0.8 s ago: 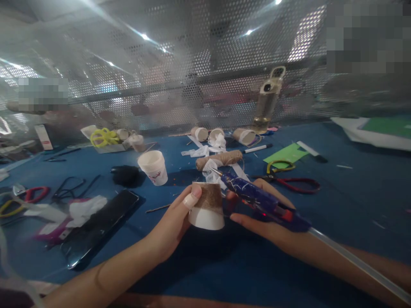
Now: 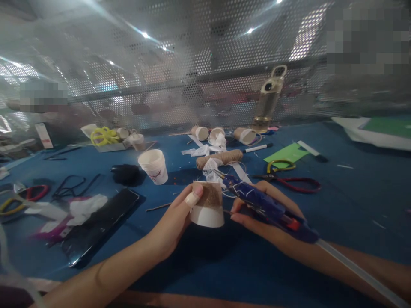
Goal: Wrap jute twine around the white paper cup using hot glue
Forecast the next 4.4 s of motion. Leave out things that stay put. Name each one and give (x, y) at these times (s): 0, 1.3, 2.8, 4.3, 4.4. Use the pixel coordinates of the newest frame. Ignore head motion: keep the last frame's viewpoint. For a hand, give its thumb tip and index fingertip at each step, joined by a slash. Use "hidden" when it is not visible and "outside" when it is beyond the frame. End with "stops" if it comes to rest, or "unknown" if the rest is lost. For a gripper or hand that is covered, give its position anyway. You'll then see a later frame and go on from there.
twine-wrapped white paper cup: (207, 204) (210, 205) (215, 206) (196, 193) (197, 193)
blue hot glue gun: (268, 208) (275, 194) (269, 192) (276, 209) (277, 210)
left hand: (199, 184)/(212, 185) (202, 187)/(209, 185) (206, 196)/(213, 184) (186, 177)/(200, 174) (187, 178)/(200, 172)
right hand: (233, 216)/(241, 210) (237, 202)/(246, 202) (235, 200)/(241, 198) (243, 210)/(249, 212) (242, 212)/(247, 213)

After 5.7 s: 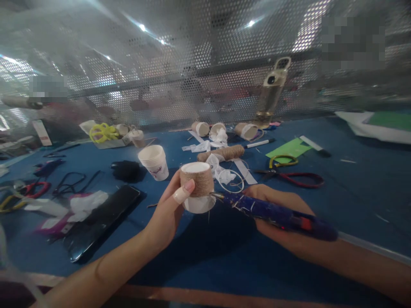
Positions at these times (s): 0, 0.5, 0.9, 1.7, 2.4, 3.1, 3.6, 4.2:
twine-wrapped white paper cup: (197, 187) (196, 187) (196, 187) (214, 202) (216, 200) (220, 201) (219, 203) (200, 187)
blue hot glue gun: (281, 215) (281, 213) (277, 208) (275, 199) (274, 185) (275, 186) (272, 188) (278, 194)
left hand: (191, 177)/(199, 167) (189, 175)/(199, 167) (185, 173)/(198, 169) (206, 184)/(216, 182) (207, 187)/(214, 179) (209, 190)/(217, 179) (208, 189)/(219, 182) (186, 172)/(197, 164)
right hand: (253, 215)/(247, 210) (253, 213)/(249, 212) (254, 211)/(260, 215) (239, 209)/(246, 195) (239, 197)/(245, 200) (240, 198)/(243, 201) (239, 199)/(244, 193) (243, 198)/(251, 193)

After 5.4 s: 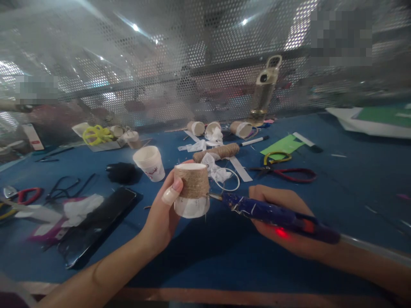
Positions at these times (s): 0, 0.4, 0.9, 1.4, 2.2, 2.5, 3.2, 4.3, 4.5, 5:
twine-wrapped white paper cup: (191, 190) (192, 190) (191, 190) (192, 189) (193, 189) (192, 189) (199, 193) (201, 194) (201, 194) (206, 199)
blue hot glue gun: (280, 217) (280, 219) (275, 215) (276, 217) (276, 220) (275, 218) (284, 197) (271, 205) (277, 204) (269, 187)
left hand: (177, 176)/(189, 164) (181, 178)/(191, 163) (179, 176)/(189, 163) (182, 176)/(191, 166) (184, 177)/(194, 169) (181, 174)/(192, 168) (189, 177)/(201, 174) (193, 176)/(204, 176) (195, 176)/(205, 177) (200, 180)/(208, 175)
right hand: (250, 216)/(269, 221) (251, 217)/(269, 221) (252, 215)/(268, 217) (250, 216)/(269, 220) (251, 220)/(268, 220) (252, 218)/(269, 218) (246, 199)/(250, 189) (236, 215)/(248, 206) (239, 210)/(250, 204) (235, 199)/(245, 195)

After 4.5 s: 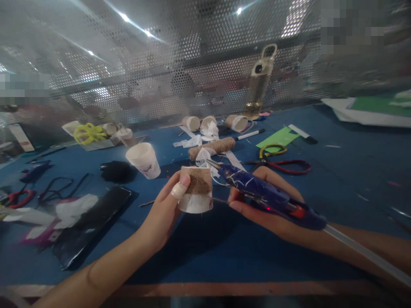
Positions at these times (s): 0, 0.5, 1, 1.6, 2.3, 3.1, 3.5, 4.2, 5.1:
twine-wrapped white paper cup: (195, 190) (200, 194) (203, 197) (206, 202) (208, 206) (209, 209) (207, 203) (201, 196) (195, 195)
blue hot glue gun: (270, 197) (262, 179) (258, 179) (256, 187) (257, 192) (257, 193) (259, 189) (264, 190) (267, 191)
left hand: (187, 172)/(199, 172) (192, 175)/(201, 170) (194, 179)/(205, 173) (196, 188)/(206, 177) (201, 192)/(210, 179) (203, 196)/(213, 182) (198, 189)/(209, 179) (191, 176)/(206, 179) (191, 176)/(198, 172)
right hand: (232, 205)/(243, 197) (229, 193)/(239, 189) (228, 193)/(240, 188) (230, 205)/(241, 194) (228, 203)/(243, 196) (229, 205)/(240, 197) (231, 201)/(241, 193) (232, 204)/(241, 193) (231, 200)/(240, 195)

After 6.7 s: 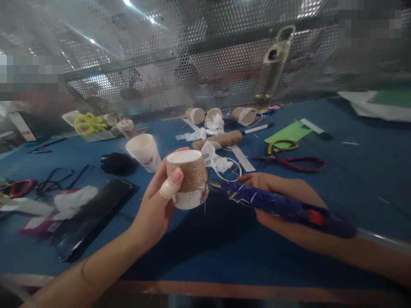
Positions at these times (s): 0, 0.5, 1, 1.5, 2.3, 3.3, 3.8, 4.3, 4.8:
twine-wrapped white paper cup: (187, 179) (189, 178) (187, 177) (196, 181) (202, 186) (210, 191) (213, 194) (211, 171) (203, 178)
blue hot glue gun: (288, 209) (287, 210) (289, 199) (281, 185) (278, 177) (275, 173) (277, 173) (270, 158) (284, 175)
left hand: (178, 165)/(186, 151) (180, 164)/(189, 152) (174, 160)/(187, 155) (187, 167)/(197, 160) (197, 172)/(200, 163) (199, 171)/(208, 166) (203, 173)/(213, 168) (211, 151)/(218, 150) (196, 159)/(209, 157)
right hand: (252, 205)/(266, 209) (252, 207)/(265, 209) (252, 197)/(259, 203) (235, 199)/(246, 195) (234, 190)/(243, 188) (236, 185)/(240, 189) (240, 188)/(241, 185) (236, 168)/(240, 168) (240, 182)/(249, 180)

